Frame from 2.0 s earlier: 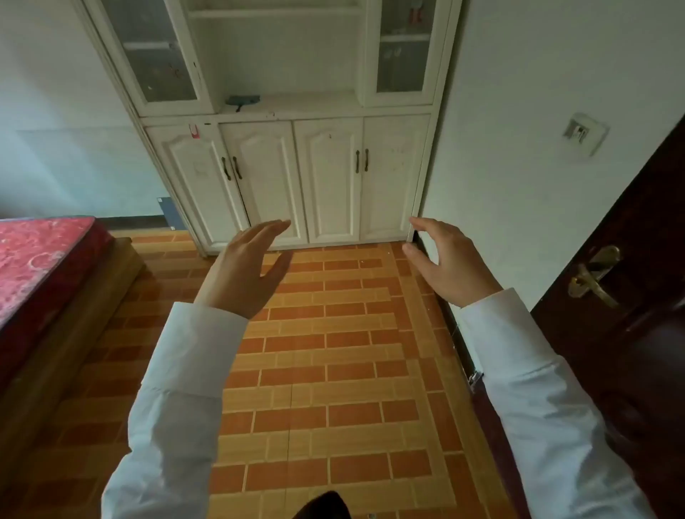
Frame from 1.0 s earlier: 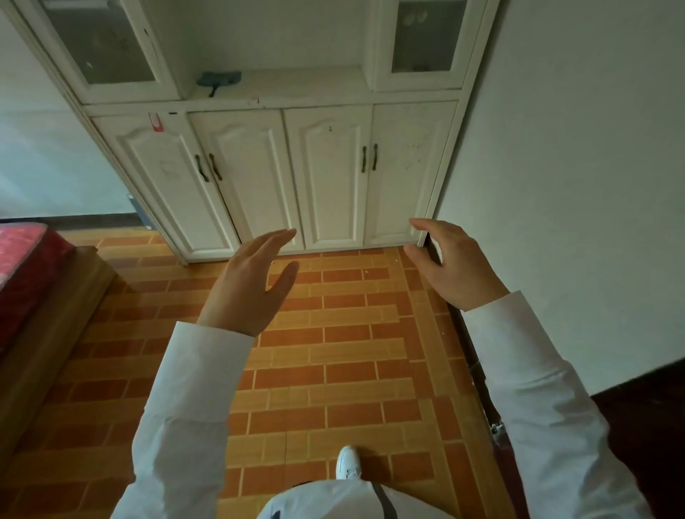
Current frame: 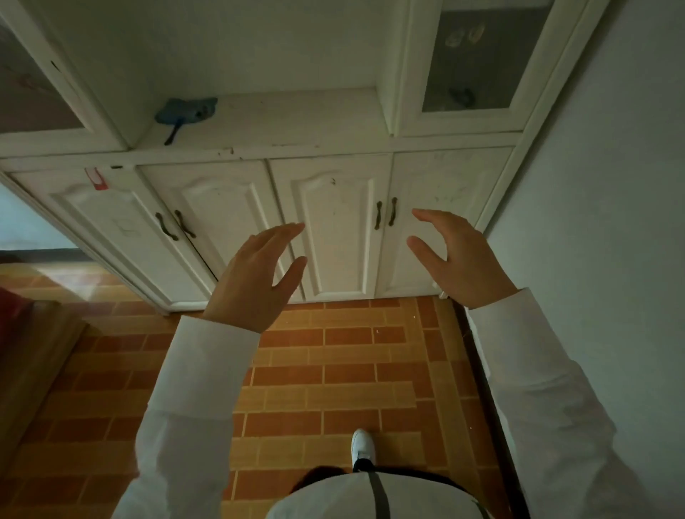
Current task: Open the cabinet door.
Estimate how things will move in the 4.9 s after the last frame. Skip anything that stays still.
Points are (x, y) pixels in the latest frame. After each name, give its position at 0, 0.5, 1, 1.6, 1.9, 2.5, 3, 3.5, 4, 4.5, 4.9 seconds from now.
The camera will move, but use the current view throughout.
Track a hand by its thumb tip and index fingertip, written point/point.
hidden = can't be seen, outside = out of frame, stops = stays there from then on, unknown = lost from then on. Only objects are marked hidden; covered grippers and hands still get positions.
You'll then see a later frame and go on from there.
white glass-paned cabinet door: (479, 59) (479, 59) (479, 59) (479, 59) (479, 59) (479, 59) outside outside outside outside outside
left hand: (303, 258)/(302, 223) (317, 160)/(315, 137) (322, 85)/(326, 71) (350, 47)/(356, 29) outside outside outside outside outside outside outside
right hand: (410, 238)/(414, 208) (403, 152)/(407, 135) (381, 82)/(392, 73) (403, 42)/(416, 28) outside outside outside outside outside outside outside

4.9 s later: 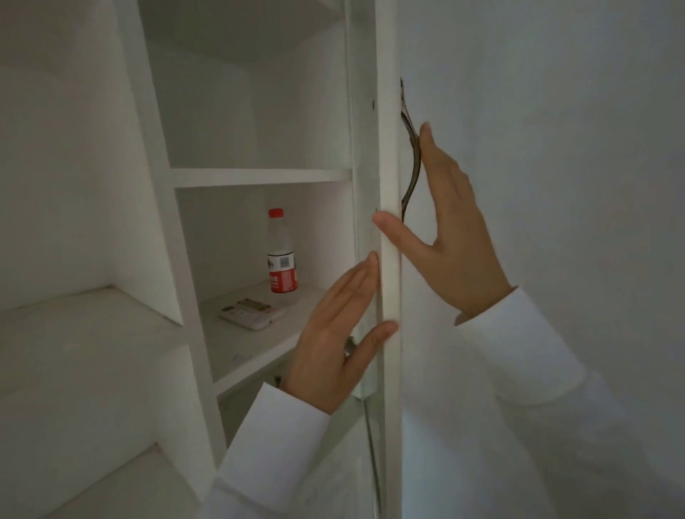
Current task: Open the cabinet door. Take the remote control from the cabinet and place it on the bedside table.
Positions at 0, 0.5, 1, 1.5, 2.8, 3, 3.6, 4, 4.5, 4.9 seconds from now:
white glass-paned cabinet door: (377, 225) (423, 231) (447, 220) (448, 218) (395, 268) stops
left hand: (392, 319)/(375, 264) (479, 318)/(459, 253) (515, 287)/(517, 244) (536, 273)/(534, 236) (328, 313)/(309, 279) (290, 323)/(267, 291) (247, 308)/(225, 322) (253, 310)/(235, 329) (254, 309)/(240, 319) (264, 318)/(253, 322)
right hand: (380, 207)/(429, 130) (490, 202)/(515, 140) (558, 195)/(580, 143) (572, 190)/(588, 148) (372, 264)/(366, 232) (329, 283)/(323, 256) (268, 300)/(274, 298) (261, 303)/(273, 310) (266, 304)/(272, 308) (282, 304)/(282, 311)

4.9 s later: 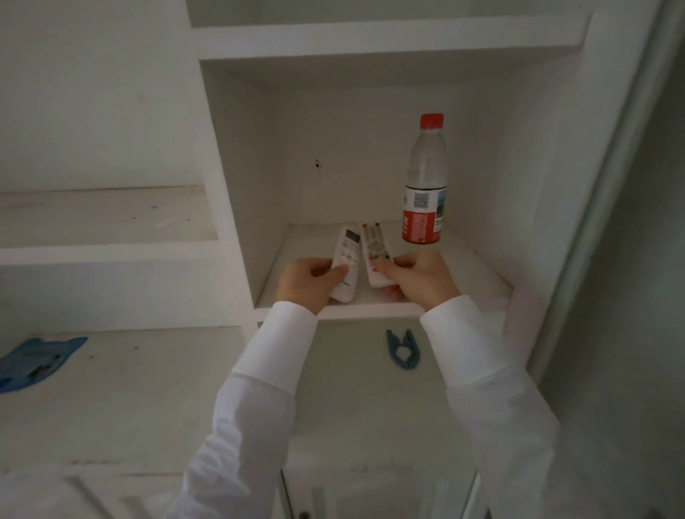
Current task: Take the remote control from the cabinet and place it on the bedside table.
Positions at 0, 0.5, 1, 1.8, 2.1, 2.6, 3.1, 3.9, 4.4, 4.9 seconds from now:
white air conditioner remote with screen: (346, 263) (283, 349) outside outside outside hidden hidden hidden hidden hidden
white TV remote with colored buttons: (377, 254) (330, 322) (219, 463) outside outside outside hidden hidden hidden hidden
left hand: (344, 268)/(340, 266) (279, 367)/(280, 350) outside outside outside unknown
right hand: (377, 260)/(377, 269) (330, 350)/(338, 346) (211, 518)/(229, 494) outside outside outside unknown

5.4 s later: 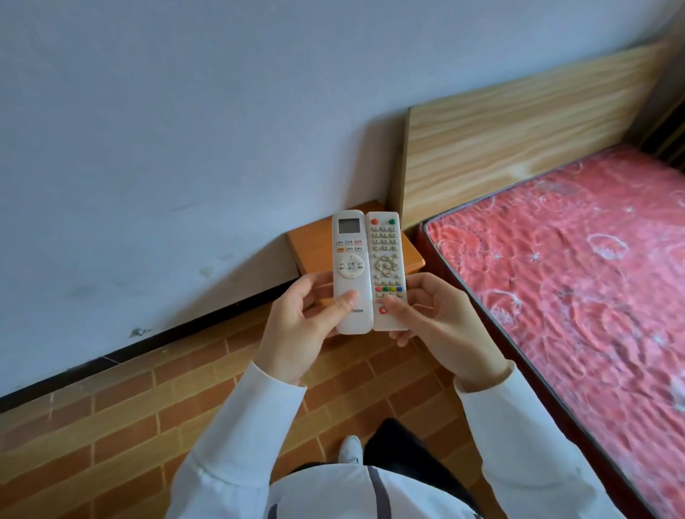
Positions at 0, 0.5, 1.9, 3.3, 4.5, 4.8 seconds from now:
white air conditioner remote with screen: (351, 271) (357, 170) (320, 234) (326, 260) (330, 249) (330, 249)
white TV remote with colored buttons: (386, 270) (381, 164) (332, 231) (336, 258) (340, 242) (340, 242)
left hand: (354, 297)/(346, 275) (363, 179)/(352, 174) (325, 238)/(317, 240) (330, 263)/(322, 264) (309, 208)/(304, 203) (308, 210)/(301, 203)
right hand: (385, 299)/(387, 288) (384, 179)/(383, 180) (334, 233)/(338, 233) (338, 263)/(340, 256) (359, 189)/(356, 179) (362, 189)/(357, 177)

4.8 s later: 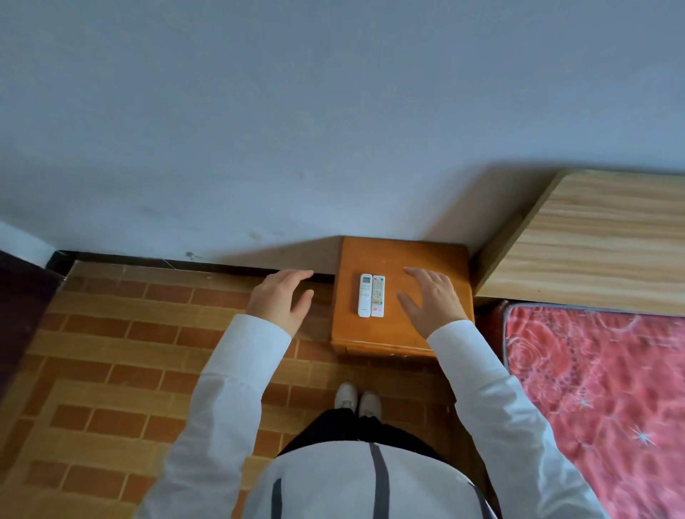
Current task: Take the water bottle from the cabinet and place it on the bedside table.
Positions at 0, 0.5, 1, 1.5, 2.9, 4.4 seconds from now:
left hand: (307, 290)/(308, 273) (235, 323)/(232, 298) outside/(4, 493) outside unknown
right hand: (399, 289)/(407, 265) (344, 291)/(346, 264) (148, 374)/(138, 345) outside unknown

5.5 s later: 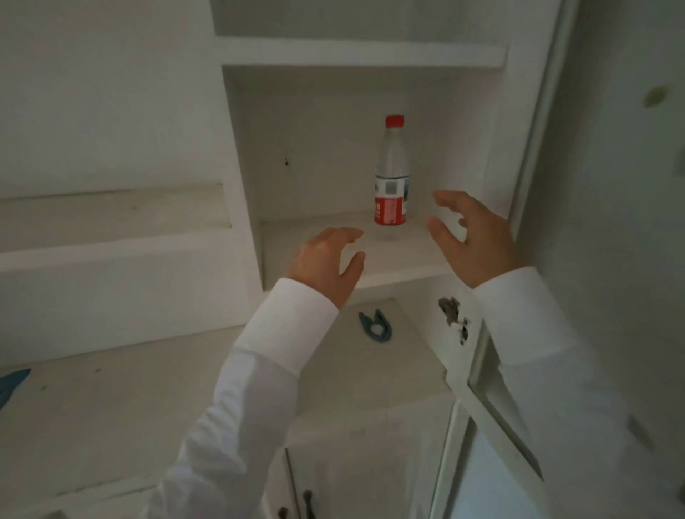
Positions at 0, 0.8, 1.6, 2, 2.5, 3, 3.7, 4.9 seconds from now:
water bottle with red cap and label: (392, 179) (395, 187) (392, 192) (372, 214) (328, 314) (304, 412) outside hidden
left hand: (361, 252)/(362, 231) (372, 229)/(361, 220) (368, 234)/(369, 244) (343, 265)/(351, 275) (301, 386)/(310, 394) (274, 507)/(287, 510) outside unknown
right hand: (430, 218)/(437, 192) (384, 162)/(402, 156) (389, 160)/(399, 157) (372, 185)/(381, 180) (321, 320)/(331, 288) (296, 439)/(306, 398) outside unknown

